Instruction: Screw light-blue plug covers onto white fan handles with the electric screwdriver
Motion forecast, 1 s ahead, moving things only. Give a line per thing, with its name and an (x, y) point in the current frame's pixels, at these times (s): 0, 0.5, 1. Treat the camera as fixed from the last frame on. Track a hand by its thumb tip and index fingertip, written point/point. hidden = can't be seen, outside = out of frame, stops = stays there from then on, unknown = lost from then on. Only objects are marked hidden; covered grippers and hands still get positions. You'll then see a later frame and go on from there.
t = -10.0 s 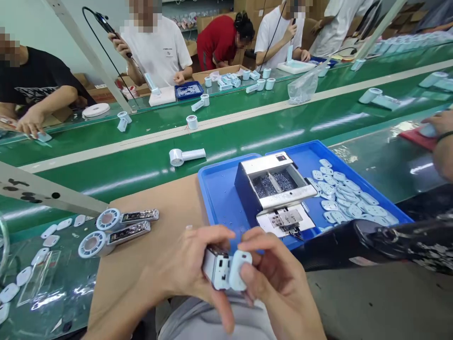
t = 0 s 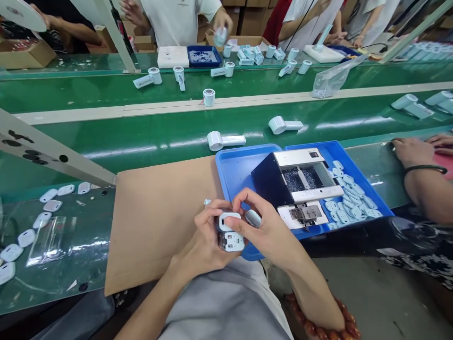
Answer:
pair of open fan handles: (229, 235) (221, 224) (229, 226)
light-blue plug cover: (229, 221) (223, 213) (231, 212)
light-blue plug cover: (253, 218) (260, 208) (248, 226)
left hand: (242, 238)/(225, 213) (247, 232)/(221, 219) (258, 261)/(229, 218)
right hand: (217, 220)/(236, 214) (267, 199)/(252, 210) (233, 225)/(245, 221)

